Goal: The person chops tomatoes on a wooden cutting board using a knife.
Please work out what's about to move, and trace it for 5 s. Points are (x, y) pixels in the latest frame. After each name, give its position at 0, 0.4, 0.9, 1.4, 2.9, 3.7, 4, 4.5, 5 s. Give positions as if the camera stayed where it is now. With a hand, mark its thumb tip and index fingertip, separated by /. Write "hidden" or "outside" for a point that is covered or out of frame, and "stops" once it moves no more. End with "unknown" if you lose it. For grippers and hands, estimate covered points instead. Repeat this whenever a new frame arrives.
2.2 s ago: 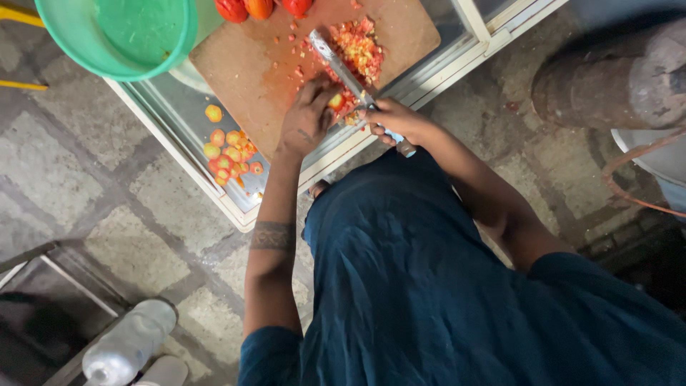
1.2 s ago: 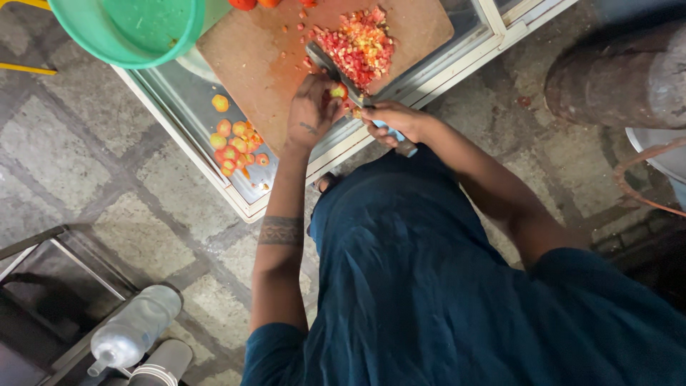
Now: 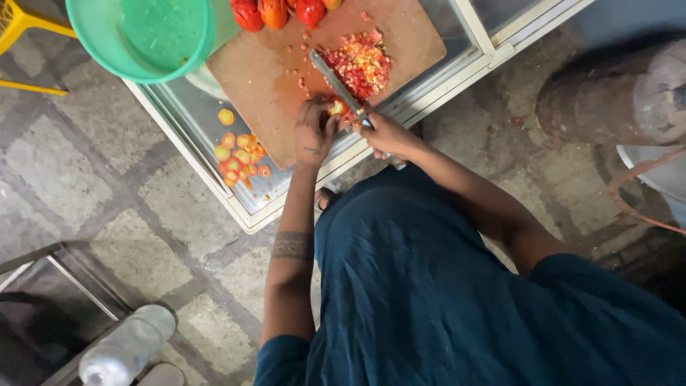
knife with blue handle: (355, 106) (364, 112) (368, 118) (358, 111) (358, 115) (373, 116) (361, 106) (356, 103) (372, 107)
left hand: (337, 117)/(330, 105) (340, 121)/(334, 107) (342, 122)/(336, 106) (343, 121)/(337, 107) (348, 120)/(339, 108) (348, 113)/(344, 101) (347, 113)/(344, 101) (349, 111)/(346, 99) (352, 107)/(343, 102)
right hand: (358, 129)/(360, 129) (384, 135)/(389, 140) (380, 140)/(382, 138) (368, 134)/(372, 127) (372, 141)/(379, 144) (390, 136)/(397, 137) (374, 129)/(383, 124) (371, 125)/(379, 120) (388, 128)/(397, 122)

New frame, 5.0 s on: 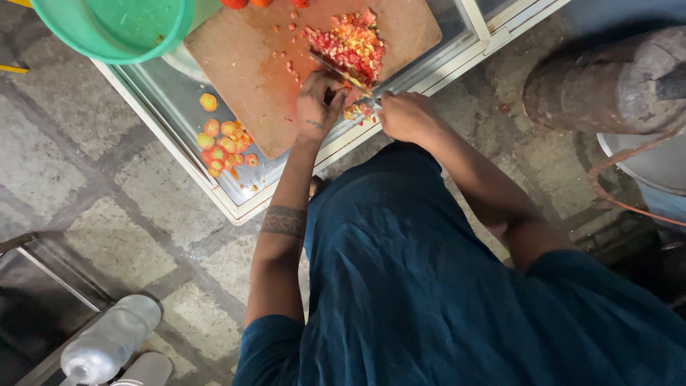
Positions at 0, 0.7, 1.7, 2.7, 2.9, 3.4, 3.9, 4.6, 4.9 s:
knife with blue handle: (363, 91) (355, 92) (375, 106) (399, 41) (397, 46) (364, 89) (371, 84) (357, 85) (348, 80)
red tomato: (234, 2) (234, 2) (234, 2) (234, 2) (234, 2) (234, 2) (224, 2) (324, 85) (322, 91)
left hand: (343, 92)/(334, 85) (343, 95)/(337, 86) (339, 94)/(337, 87) (340, 80)/(335, 77) (336, 105)/(337, 99) (240, 43)/(199, 15) (247, 15)/outside (335, 107)/(320, 72) (332, 100)/(324, 75)
right hand: (380, 113)/(389, 108) (371, 119)/(379, 113) (386, 127)/(400, 131) (396, 71)/(404, 68) (394, 60)/(396, 71) (375, 117)/(376, 121) (374, 111)/(388, 114) (370, 115)/(378, 104) (360, 111)/(366, 92)

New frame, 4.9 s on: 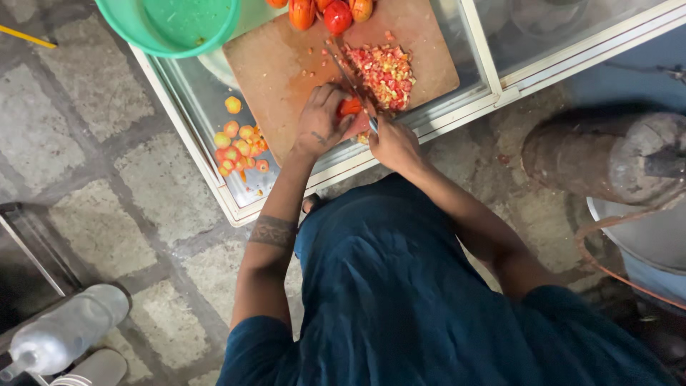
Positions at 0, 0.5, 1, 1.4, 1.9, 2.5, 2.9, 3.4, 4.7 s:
knife with blue handle: (366, 104) (364, 92) (387, 138) (374, 107) (386, 136) (367, 103) (388, 130) (368, 109) (371, 110)
right hand: (372, 134)/(380, 118) (369, 119)/(379, 107) (396, 162)/(406, 155) (378, 134)/(386, 130) (392, 160)/(402, 155) (375, 132)/(383, 122) (394, 153)/(405, 155) (375, 135)/(384, 131) (380, 133)/(389, 109)

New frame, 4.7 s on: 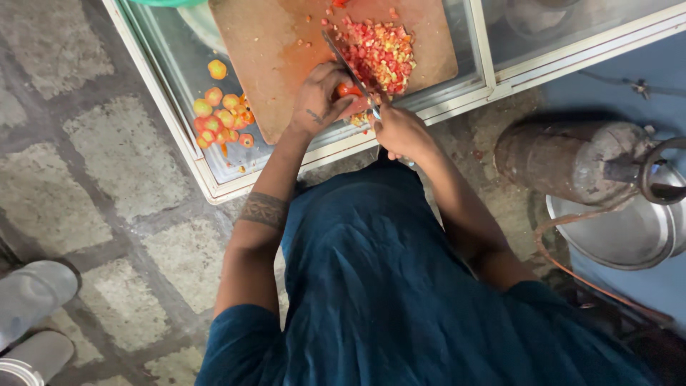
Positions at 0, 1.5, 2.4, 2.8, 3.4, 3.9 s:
knife with blue handle: (366, 95) (358, 90) (372, 117) (366, 93) (361, 106) (349, 96)
left hand: (351, 102)/(348, 82) (352, 104)/(345, 80) (349, 101)/(349, 80) (349, 102)/(347, 82) (354, 102)/(349, 83) (321, 94)/(316, 74)
right hand: (374, 120)/(383, 96) (368, 121)/(375, 118) (375, 141)/(383, 134) (372, 116)/(378, 102) (367, 131)/(374, 122) (356, 118)/(356, 128)

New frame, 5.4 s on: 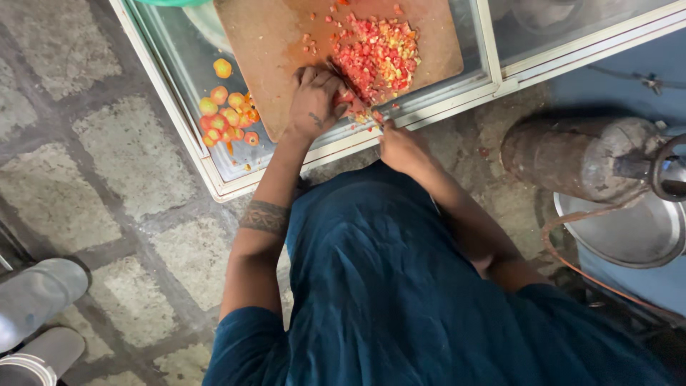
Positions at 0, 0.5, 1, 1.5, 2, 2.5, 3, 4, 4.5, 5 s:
knife with blue handle: (370, 113) (356, 104) (359, 102) (368, 119) (356, 108) (382, 83) (365, 92) (350, 100) (358, 108) (350, 103)
red tomato: hidden hidden hidden hidden hidden (306, 91) (307, 88) (327, 88) (329, 91) (329, 83)
pile of diced tomato: (378, 55) (378, 55) (378, 55) (378, 55) (378, 55) (385, 49) (399, 35) stops
left hand: (346, 110)/(340, 93) (347, 110)/(338, 93) (346, 115)/(335, 96) (341, 107)/(338, 100) (341, 105)/(338, 100) (365, 78)/(367, 70) (309, 101)/(302, 82) (325, 92)/(325, 81) (320, 89)/(322, 82) (321, 89)/(319, 82)
right hand: (377, 137)/(387, 123) (369, 129)/(376, 118) (373, 134)/(380, 116) (372, 139)/(379, 132) (362, 133)/(372, 122) (386, 106)/(396, 96) (369, 116)/(379, 112) (366, 132)/(373, 124) (366, 131)/(375, 109) (364, 128)/(373, 113)

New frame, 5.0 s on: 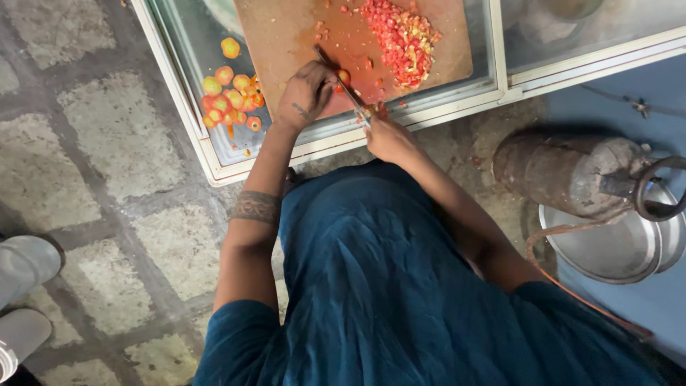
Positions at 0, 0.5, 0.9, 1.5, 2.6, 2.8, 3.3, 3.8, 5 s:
knife with blue handle: (357, 104) (361, 102) (368, 102) (385, 120) (389, 93) (392, 93) (392, 90) (396, 89) (398, 81)
red tomato: (339, 81) (338, 84) (347, 86) (344, 90) (360, 61) (365, 64) (360, 64) (362, 60) (363, 51)
left hand: (332, 86)/(330, 79) (331, 86)/(329, 79) (334, 93)/(343, 82) (347, 109)/(343, 80) (369, 71)/(364, 50) (371, 76)/(370, 55) (363, 78)/(361, 60) (364, 74)/(366, 57) (357, 56)/(362, 43)
right hand: (369, 130)/(379, 116) (372, 128)/(380, 121) (368, 128)/(365, 126) (378, 133)/(382, 141) (393, 113)/(396, 122) (394, 109)/(393, 119) (390, 97)/(388, 111) (396, 97)/(392, 108) (397, 95)/(400, 105)

